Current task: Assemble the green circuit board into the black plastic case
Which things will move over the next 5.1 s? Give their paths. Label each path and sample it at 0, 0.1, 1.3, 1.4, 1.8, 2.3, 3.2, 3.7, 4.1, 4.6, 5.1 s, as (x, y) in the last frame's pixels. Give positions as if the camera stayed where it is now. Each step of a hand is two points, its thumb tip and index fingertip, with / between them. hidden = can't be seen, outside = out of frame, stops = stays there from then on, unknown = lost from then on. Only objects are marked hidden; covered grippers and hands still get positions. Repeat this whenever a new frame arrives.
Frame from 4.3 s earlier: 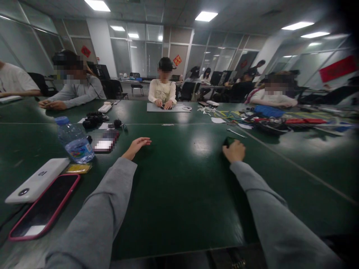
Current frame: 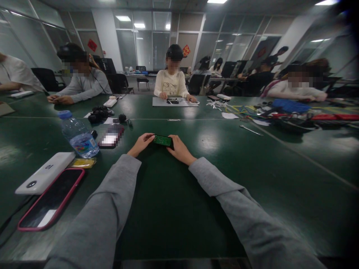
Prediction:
black plastic case: (163, 144) (163, 144) (162, 139) (161, 139) (160, 140) (162, 142) (172, 137) (169, 135) stops
left hand: (154, 137)/(155, 135) (155, 137)/(154, 135) (156, 139)/(154, 132) (156, 140)/(155, 133) (156, 138)/(156, 135) (152, 133)/(155, 135) (158, 145)/(157, 135) (154, 139)/(153, 134) (154, 140)/(154, 135) (156, 142)/(156, 137) (157, 144)/(158, 137)
right hand: (168, 148)/(168, 138) (166, 148)/(168, 138) (172, 148)/(162, 142) (171, 149)/(161, 143) (163, 153)/(160, 146) (165, 149)/(164, 137) (174, 142)/(176, 133) (168, 147)/(164, 144) (168, 146)/(164, 139) (167, 146)/(164, 141) (167, 144)/(166, 142)

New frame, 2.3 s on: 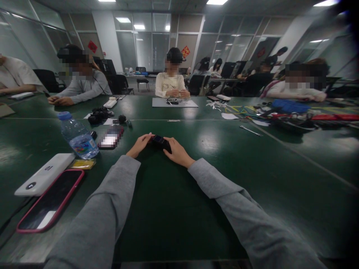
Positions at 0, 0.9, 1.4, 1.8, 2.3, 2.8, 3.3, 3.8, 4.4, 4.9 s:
black plastic case: (162, 143) (171, 137) (169, 136) stops
left hand: (151, 134)/(155, 136) (157, 146)/(156, 136) (153, 140)/(152, 135) (154, 141)/(154, 136) (155, 143)/(155, 138) (157, 145)/(158, 138) (157, 146)/(158, 139) (156, 144)/(157, 138) stops
right hand: (164, 150)/(163, 138) (174, 143)/(176, 134) (168, 148)/(163, 145) (167, 147)/(164, 140) (166, 147)/(164, 142) stops

